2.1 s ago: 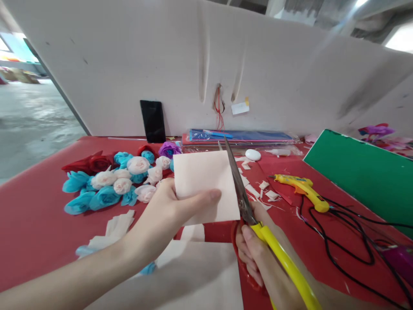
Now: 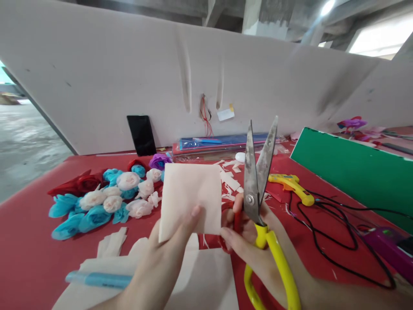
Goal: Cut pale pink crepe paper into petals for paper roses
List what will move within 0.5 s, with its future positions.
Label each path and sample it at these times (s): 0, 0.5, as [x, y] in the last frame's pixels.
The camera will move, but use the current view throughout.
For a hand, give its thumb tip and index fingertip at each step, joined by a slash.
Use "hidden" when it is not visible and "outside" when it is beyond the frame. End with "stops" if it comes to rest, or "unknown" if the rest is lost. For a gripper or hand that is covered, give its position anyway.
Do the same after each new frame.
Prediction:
scissors with yellow and red handles: [257, 223] [240, 237]
folded pale pink crepe paper piece: [191, 200] [180, 181]
left hand: [203, 209]/[201, 204] [193, 194]/[192, 184]
right hand: [216, 228]/[227, 214] [214, 232]/[215, 235]

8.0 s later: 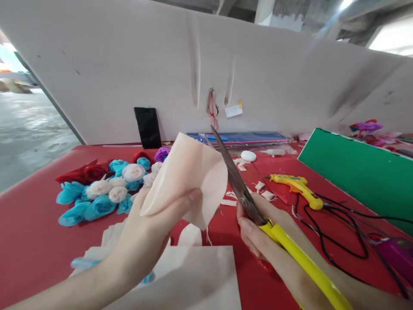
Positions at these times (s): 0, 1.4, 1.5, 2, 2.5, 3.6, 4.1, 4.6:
scissors with yellow and red handles: [263, 224] [258, 195] [260, 187] [263, 186] [248, 205] hidden [251, 217] [251, 222]
folded pale pink crepe paper piece: [190, 178] [193, 174] [206, 202] [223, 216] [216, 247] [200, 181] [192, 178] [195, 183]
left hand: [200, 185]/[199, 178] [197, 185]/[192, 203] [197, 201]/[197, 207] [198, 200]/[214, 193] unknown
right hand: [235, 219]/[242, 229] [234, 196]/[232, 211] [237, 194]/[236, 198] [242, 205]/[249, 201] [234, 226]/[232, 206] unknown

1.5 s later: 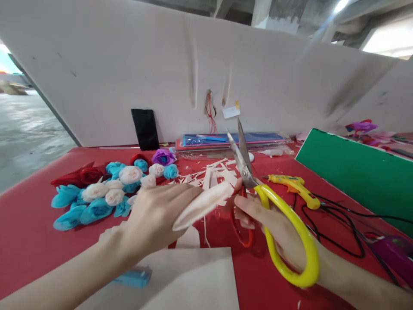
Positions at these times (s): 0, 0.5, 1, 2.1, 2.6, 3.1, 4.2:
scissors with yellow and red handles: [256, 189] [259, 187] [245, 206] hidden [248, 218] [248, 224] [248, 222]
folded pale pink crepe paper piece: [203, 204] [220, 217] [214, 249] [196, 183] [189, 180] [192, 185] [190, 184]
left hand: [194, 203]/[194, 209] [195, 202]/[211, 195] unknown
right hand: [233, 196]/[233, 200] [239, 207]/[246, 202] [232, 228]/[230, 207] unknown

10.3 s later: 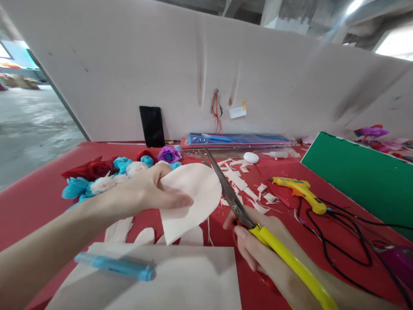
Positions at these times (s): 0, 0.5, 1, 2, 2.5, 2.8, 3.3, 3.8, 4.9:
scissors with yellow and red handles: hidden [261, 190] [267, 193] [266, 196] [259, 198] [275, 183] [273, 184] [267, 205] [263, 210]
folded pale pink crepe paper piece: hidden [210, 195] [221, 207] [225, 231] [223, 214] [225, 218] [215, 207] [206, 191] [202, 197]

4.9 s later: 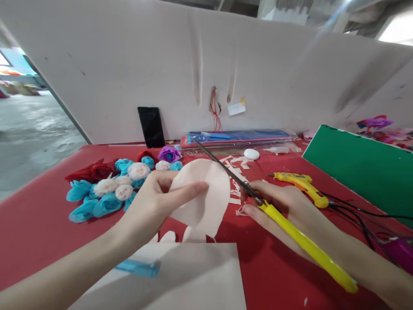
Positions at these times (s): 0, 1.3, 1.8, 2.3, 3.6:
scissors with yellow and red handles: [263, 206] [263, 206] [264, 208] [268, 191] [268, 186]
folded pale pink crepe paper piece: [201, 195] [200, 199] [200, 200] [201, 199] [237, 229]
left hand: [208, 186]/[183, 208] [207, 188]/[180, 205] [209, 188]/[181, 205] [209, 189]/[183, 207] [217, 224]/[248, 212]
right hand: [242, 206]/[243, 209] [253, 210]/[244, 217] [254, 215]/[247, 220] [254, 201]/[243, 196] [245, 210]/[257, 208]

